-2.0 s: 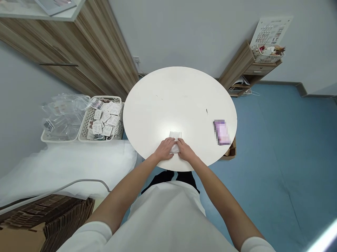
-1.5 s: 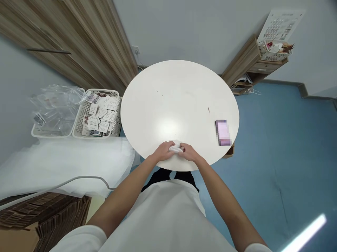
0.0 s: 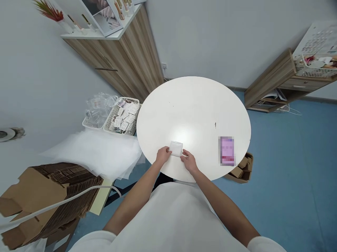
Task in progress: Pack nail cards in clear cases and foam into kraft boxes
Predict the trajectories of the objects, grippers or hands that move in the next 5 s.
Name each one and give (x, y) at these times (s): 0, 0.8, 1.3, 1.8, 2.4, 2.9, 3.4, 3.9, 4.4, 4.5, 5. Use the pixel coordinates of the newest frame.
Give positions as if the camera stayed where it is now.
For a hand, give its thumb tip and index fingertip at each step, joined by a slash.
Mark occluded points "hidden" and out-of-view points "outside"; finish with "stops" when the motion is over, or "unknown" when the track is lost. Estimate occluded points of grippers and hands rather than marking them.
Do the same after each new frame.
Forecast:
white foam-wrapped case: (176, 148) (149, 127) (147, 123) stops
kraft cardboard mailer box: (31, 198) (31, 198) (31, 198) (31, 198) (31, 198) (31, 198) (31, 198) (31, 198) (38, 202) stops
left hand: (171, 152)/(170, 150) (145, 132)/(145, 128) (142, 127)/(143, 124) (144, 130)/(138, 123) (136, 153)/(127, 145) (101, 198)/(100, 193) (45, 224)/(43, 217) (53, 213)/(53, 208) (49, 217)/(51, 212) (49, 217)/(51, 212) (45, 220)/(48, 215)
right hand: (182, 157)/(183, 150) (152, 134)/(154, 128) (150, 130)/(152, 124) (148, 131)/(156, 124) (152, 149)/(156, 143) (131, 171)/(133, 166) (86, 197)/(85, 191) (57, 202)/(56, 192) (59, 197)/(49, 189) (60, 197)/(52, 190) (64, 199)/(59, 192)

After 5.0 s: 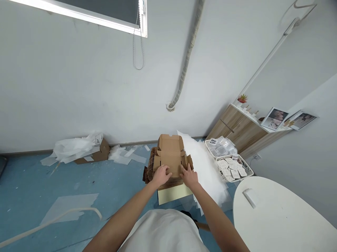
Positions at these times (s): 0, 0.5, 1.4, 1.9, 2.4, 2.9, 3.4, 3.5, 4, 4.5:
kraft cardboard mailer box: (171, 156) (171, 155) (174, 150) (173, 153) (175, 158) (200, 163) (260, 217) (276, 236) outside outside
left hand: (172, 174)/(170, 171) (173, 173)/(170, 169) (172, 169)/(170, 172) (171, 173)/(173, 173) (169, 181)/(172, 180) (177, 172)/(171, 164) (233, 211)/(226, 201) (245, 225)/(239, 216) outside outside
right hand: (182, 174)/(182, 166) (192, 168)/(189, 160) (196, 161)/(196, 158) (197, 157)/(196, 154) (187, 156)/(187, 158) (214, 171)/(212, 173) (285, 243)/(274, 239) outside outside outside

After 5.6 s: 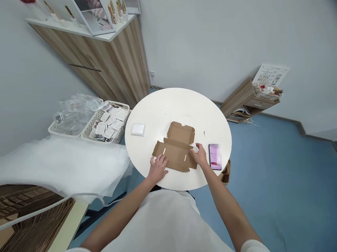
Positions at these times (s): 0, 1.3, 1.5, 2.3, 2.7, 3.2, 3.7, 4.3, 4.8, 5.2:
kraft cardboard mailer box: (177, 147) (178, 153) (178, 152) (178, 153) (177, 153) (173, 156) stops
left hand: (166, 170)/(169, 159) (170, 169)/(175, 150) (171, 170)/(171, 150) (162, 164)/(165, 156) (164, 161)/(164, 157) (159, 161)/(159, 161) (163, 170)/(162, 151) (162, 173)/(164, 149) stops
right hand: (192, 151)/(196, 144) (180, 174)/(182, 153) (181, 171)/(182, 151) (179, 171)/(182, 152) (177, 173)/(180, 153) (176, 178)/(178, 156) (175, 177)/(178, 156) (191, 168)/(199, 162) (181, 168)/(185, 160) (183, 168)/(183, 165)

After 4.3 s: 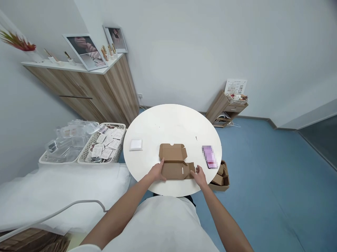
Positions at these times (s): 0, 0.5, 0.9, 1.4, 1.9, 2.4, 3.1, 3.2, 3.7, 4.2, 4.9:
white foam-wrapped case: (136, 145) (136, 145) (136, 145) (136, 145) (136, 145) (136, 145) (136, 145) (136, 145) (136, 145) (136, 144) (146, 151)
kraft cardboard mailer box: (173, 162) (173, 161) (173, 162) (176, 161) (181, 157) (179, 152) stops
left hand: (166, 181)/(164, 158) (168, 180)/(164, 159) (168, 183)/(164, 159) (173, 181)/(167, 161) (178, 177)/(170, 158) (175, 168)/(168, 158) (168, 172)/(162, 166) (164, 170)/(160, 165) (133, 151)/(130, 148) (134, 148)/(132, 144) (142, 154)/(139, 152)
right hand: (192, 171)/(197, 164) (182, 172)/(184, 164) (185, 172)/(184, 170) (189, 171)/(187, 172) (190, 173)/(192, 163) (188, 168)/(189, 158) (189, 167)/(194, 157) (189, 169)/(194, 159) (144, 159)/(147, 155) (139, 146)/(143, 145) (151, 155)/(154, 153)

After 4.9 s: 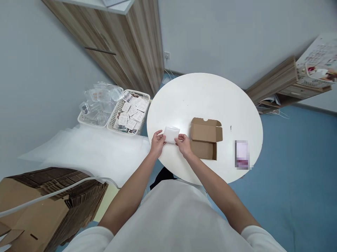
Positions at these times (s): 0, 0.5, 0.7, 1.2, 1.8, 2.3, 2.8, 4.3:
white foam-wrapped case: (171, 135) (214, 151) (214, 153) (213, 155) (218, 155) (218, 155) (218, 155) hidden
kraft cardboard mailer box: (205, 140) (205, 140) (205, 140) (205, 140) (205, 140) (206, 140) (204, 138) (201, 148)
left hand: (165, 136)/(163, 131) (201, 150)/(201, 147) (201, 152)/(201, 148) (203, 156)/(203, 154) (189, 130)/(189, 133) (191, 124)/(196, 128) (192, 135)/(193, 130) (193, 154)/(186, 147)
right hand: (176, 139)/(178, 137) (213, 155)/(214, 151) (213, 156)/(212, 152) (211, 157)/(207, 155) (226, 134)/(222, 133) (226, 128)/(216, 129) (221, 133)/(216, 128) (215, 158)/(217, 150)

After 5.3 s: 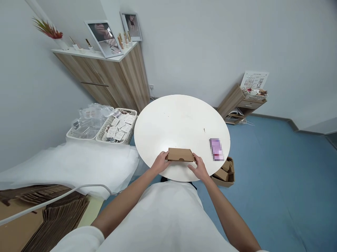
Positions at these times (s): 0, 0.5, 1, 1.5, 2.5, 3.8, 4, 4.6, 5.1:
kraft cardboard mailer box: (181, 155) (181, 150) (181, 149) (179, 149) (178, 152) (181, 155) (189, 156) (245, 163) (261, 167)
left hand: (171, 162)/(172, 152) (171, 149)/(172, 145) (171, 148)/(171, 142) (169, 149)/(171, 143) (169, 150)/(169, 147) (173, 160)/(171, 156) (180, 160)/(178, 157) (238, 162)/(235, 156) (255, 170)/(249, 160)
right hand: (190, 165)/(193, 153) (195, 149)/(192, 146) (194, 147)/(192, 145) (192, 150)/(191, 145) (190, 153)/(190, 149) (191, 163)/(192, 159) (199, 162)/(200, 159) (255, 176)/(255, 174) (266, 182)/(269, 180)

